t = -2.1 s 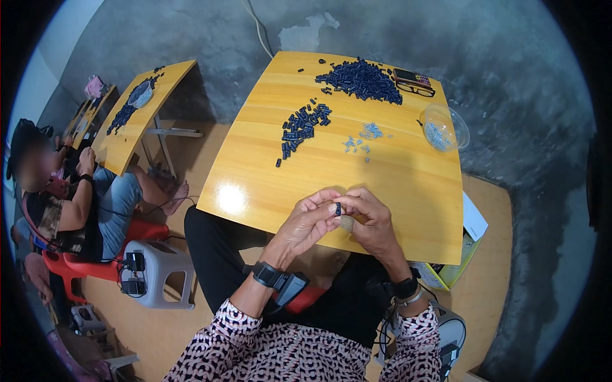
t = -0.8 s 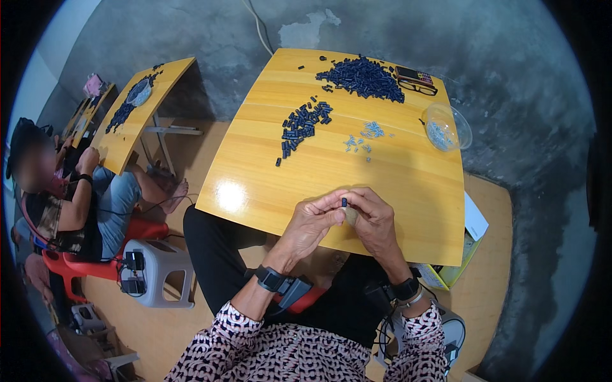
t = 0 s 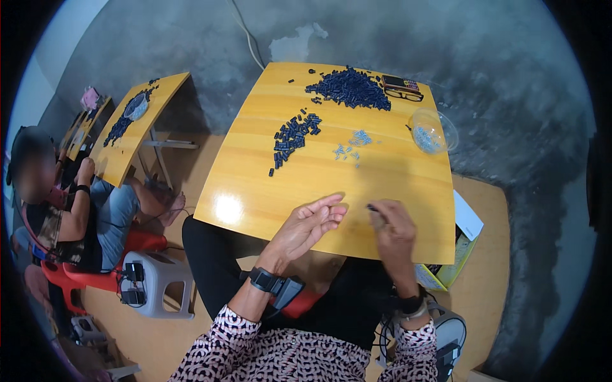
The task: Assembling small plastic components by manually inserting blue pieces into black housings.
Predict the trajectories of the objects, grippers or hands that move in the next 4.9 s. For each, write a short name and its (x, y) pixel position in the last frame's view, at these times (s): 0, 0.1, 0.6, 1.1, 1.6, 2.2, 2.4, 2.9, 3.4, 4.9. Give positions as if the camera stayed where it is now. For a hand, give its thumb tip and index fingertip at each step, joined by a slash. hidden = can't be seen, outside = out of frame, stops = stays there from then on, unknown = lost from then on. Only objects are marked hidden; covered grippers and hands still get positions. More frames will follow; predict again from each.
small dark plastic housing: (371, 207) (435, 206) (471, 242) hidden hidden hidden hidden hidden hidden hidden
left hand: (329, 209)/(341, 198) (327, 206)/(341, 195) (323, 201)/(339, 192) (323, 203)/(338, 195) (322, 203)/(336, 195) (322, 201)/(338, 194) (322, 202)/(337, 194) (323, 204)/(337, 195) (324, 204)/(339, 196) (317, 198)/(321, 190)
right hand: (375, 216)/(372, 204) (436, 214)/(437, 202) (469, 244)/(472, 236) (443, 173)/(442, 167) (376, 135)/(367, 129) (378, 146)/(375, 140) (391, 140)/(387, 138) (391, 137)/(388, 135) (331, 134)/(330, 134) (331, 196)/(328, 188)

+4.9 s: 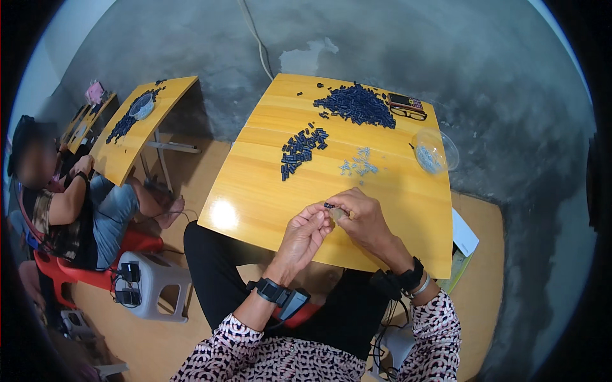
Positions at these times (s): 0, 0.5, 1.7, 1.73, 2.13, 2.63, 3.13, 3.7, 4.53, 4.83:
right hand: (335, 212)/(333, 204) (336, 223)/(335, 213) (393, 167)/(389, 167) (393, 167)/(388, 167) (391, 169)/(388, 170) (391, 171)/(389, 170) (346, 222)/(348, 217) (340, 221)/(340, 215) (340, 220)/(336, 221) (342, 216)/(343, 213)

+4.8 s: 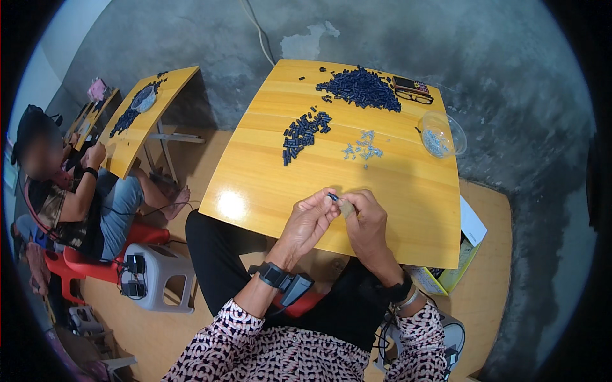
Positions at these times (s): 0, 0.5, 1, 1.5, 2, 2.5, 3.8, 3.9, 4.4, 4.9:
small dark plastic housing: (333, 197) (331, 197) (329, 195) (331, 195) (329, 196) (317, 193) (322, 200) (323, 199) (315, 190) (321, 195)
thin dark blue plastic insert: hidden hidden hidden hidden hidden hidden hidden hidden (339, 176) (335, 201)
left hand: (329, 199)/(335, 193) (325, 199)/(334, 190) (325, 198)/(332, 191) (324, 196)/(335, 189) (323, 197)/(332, 193) (313, 192)/(318, 188) (317, 199)/(325, 195) (317, 198)/(324, 194) (310, 192)/(317, 185) (316, 196)/(322, 192)
right hand: (345, 201)/(346, 198) (343, 205)/(346, 201) (339, 211)/(337, 200) (343, 203)/(343, 198) (343, 197)/(343, 195) (356, 127)/(355, 132) (336, 104)/(340, 107) (341, 104)/(344, 107) (344, 180)/(342, 175) (341, 206)/(341, 197)

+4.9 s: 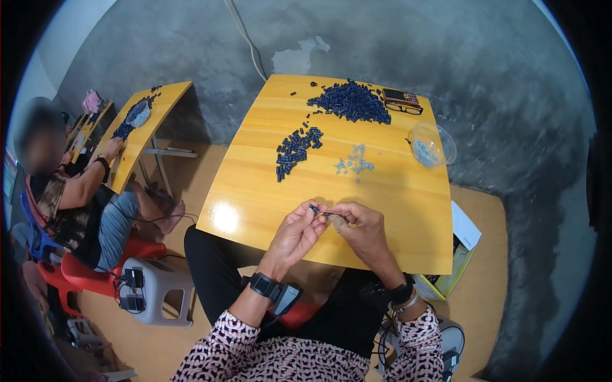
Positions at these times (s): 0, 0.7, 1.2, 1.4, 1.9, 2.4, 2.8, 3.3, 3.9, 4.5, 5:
small dark plastic housing: (315, 209) (319, 212) (322, 214) (322, 214) (325, 216) stops
left hand: (310, 210)/(316, 206) (315, 212)/(320, 209) (316, 213)/(324, 210) (318, 214)/(325, 211) (320, 214)/(329, 213) stops
right hand: (334, 219)/(333, 210) (334, 228)/(338, 223) (334, 228)/(337, 224) (334, 230)/(338, 224) (337, 232)/(339, 225) (337, 234)/(339, 226) (342, 232)/(339, 225) (338, 234)/(339, 227) (339, 232)/(340, 224) (334, 231)/(338, 223) (334, 229)/(337, 224)

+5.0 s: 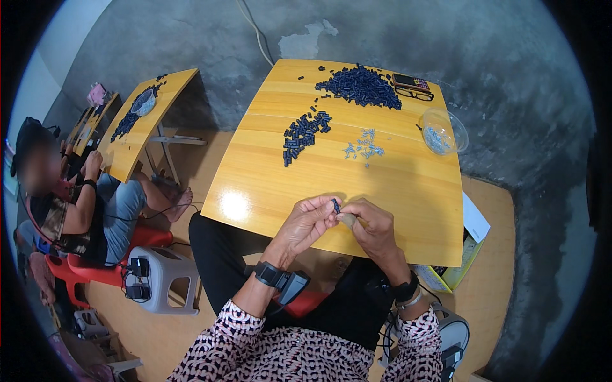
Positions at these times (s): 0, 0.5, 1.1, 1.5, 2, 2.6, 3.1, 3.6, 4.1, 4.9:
left hand: (330, 203)/(339, 201) (330, 202)/(338, 199) (332, 203)/(341, 201) (332, 204)/(342, 201) (334, 204)/(342, 197) (335, 206)/(342, 191) (344, 218)/(348, 190) (343, 216)/(348, 191) (341, 215)/(347, 193) (337, 208)/(347, 193)
right hand: (342, 217)/(346, 211) (343, 214)/(347, 210) (344, 218)/(350, 213) (342, 216)/(350, 213) (340, 220)/(339, 194) (339, 218)/(334, 197) (342, 211)/(339, 195) stops

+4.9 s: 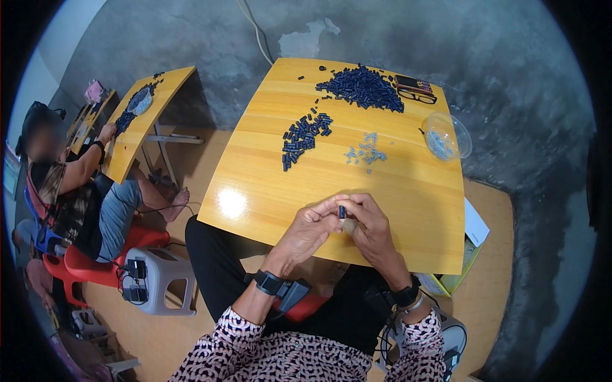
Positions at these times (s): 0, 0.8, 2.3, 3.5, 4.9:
small dark plastic housing: (342, 212) (482, 226) hidden hidden hidden
small dark plastic housing: hidden hidden hidden (324, 186) (330, 212)
left hand: (338, 215)/(348, 199) (319, 197)/(339, 192) (296, 200)/(300, 216) (306, 196)/(312, 186) (324, 208)/(334, 201)
right hand: (340, 219)/(340, 202) (480, 231)/(481, 224) (299, 171)/(292, 164) (330, 190)/(328, 176) (341, 215)/(338, 206)

